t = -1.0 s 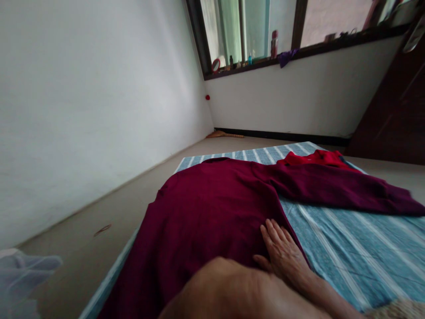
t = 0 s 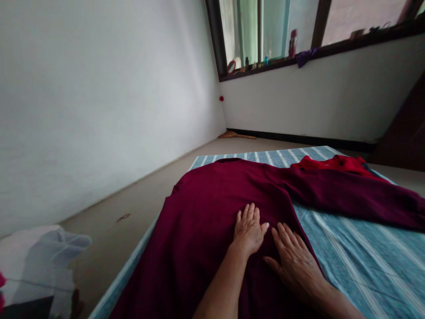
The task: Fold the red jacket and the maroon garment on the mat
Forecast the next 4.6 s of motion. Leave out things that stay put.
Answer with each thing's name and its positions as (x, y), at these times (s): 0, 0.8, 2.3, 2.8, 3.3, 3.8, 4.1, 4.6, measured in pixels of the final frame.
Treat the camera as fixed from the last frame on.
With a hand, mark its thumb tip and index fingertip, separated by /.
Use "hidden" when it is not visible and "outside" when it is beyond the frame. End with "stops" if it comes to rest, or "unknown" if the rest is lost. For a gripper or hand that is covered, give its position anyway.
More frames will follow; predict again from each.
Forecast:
left hand: (267, 223)/(258, 209) (274, 210)/(259, 199) (184, 275)/(181, 254) (186, 274)/(181, 252) (196, 275)/(194, 251) (197, 278)/(195, 251) (207, 278)/(203, 249) (203, 277)/(200, 248)
right hand: (265, 257)/(272, 231) (268, 263)/(274, 235) (286, 268)/(272, 258) (278, 269)/(274, 248) (276, 268)/(272, 245) (271, 266)/(276, 236) (270, 266)/(276, 235) (267, 260)/(274, 233)

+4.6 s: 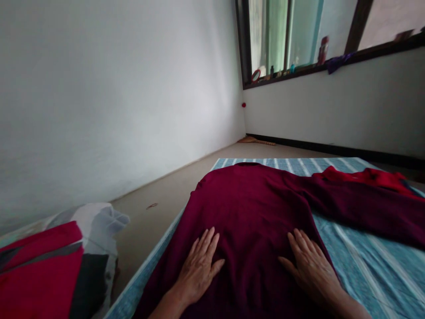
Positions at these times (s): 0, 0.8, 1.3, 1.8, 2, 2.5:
left hand: (221, 260)/(219, 235) (233, 230)/(229, 213) (279, 189)/(275, 183) (283, 185)/(279, 179) stops
right hand: (281, 259)/(289, 236) (278, 254)/(286, 232) (268, 253)/(282, 231) (289, 243)/(282, 229) stops

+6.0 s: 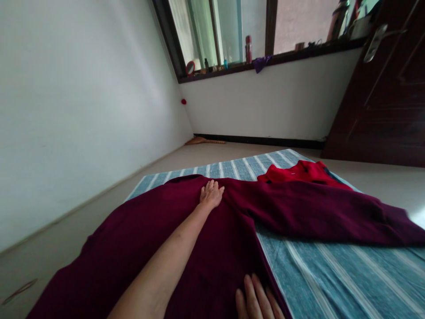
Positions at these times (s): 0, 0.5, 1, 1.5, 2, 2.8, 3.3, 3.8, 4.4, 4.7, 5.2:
left hand: (222, 187)/(217, 183) (221, 191)/(217, 185) (230, 242)/(222, 226) (237, 260)/(228, 236) (239, 272)/(228, 244) (238, 270)/(225, 241) (237, 273)/(224, 245) (237, 298)/(226, 263) outside/(228, 287) outside/(231, 295) unknown

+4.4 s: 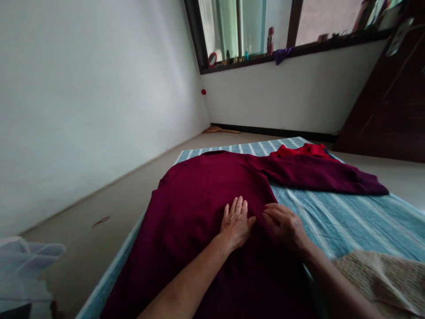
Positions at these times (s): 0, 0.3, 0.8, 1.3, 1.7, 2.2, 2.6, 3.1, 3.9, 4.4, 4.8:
right hand: (266, 215)/(261, 215) (281, 203)/(279, 200) (280, 205)/(280, 202) (278, 208)/(282, 204) (278, 209)/(280, 206) (277, 209)/(279, 208) stops

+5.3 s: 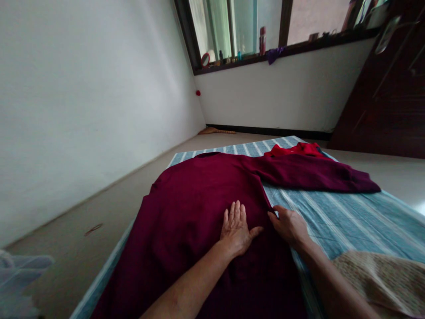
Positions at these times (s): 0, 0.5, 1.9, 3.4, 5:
left hand: (262, 225)/(243, 206) (271, 252)/(250, 220) unknown

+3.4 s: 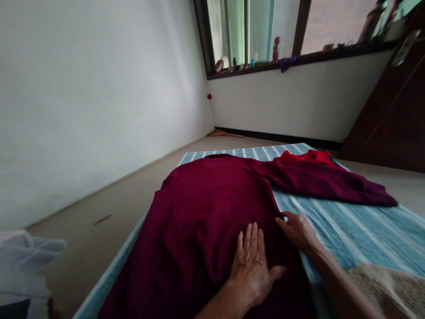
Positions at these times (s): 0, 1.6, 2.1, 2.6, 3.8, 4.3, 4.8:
maroon long-sleeved garment: (216, 226) (216, 226) (236, 186) (228, 191) (206, 219) (204, 229) (203, 228)

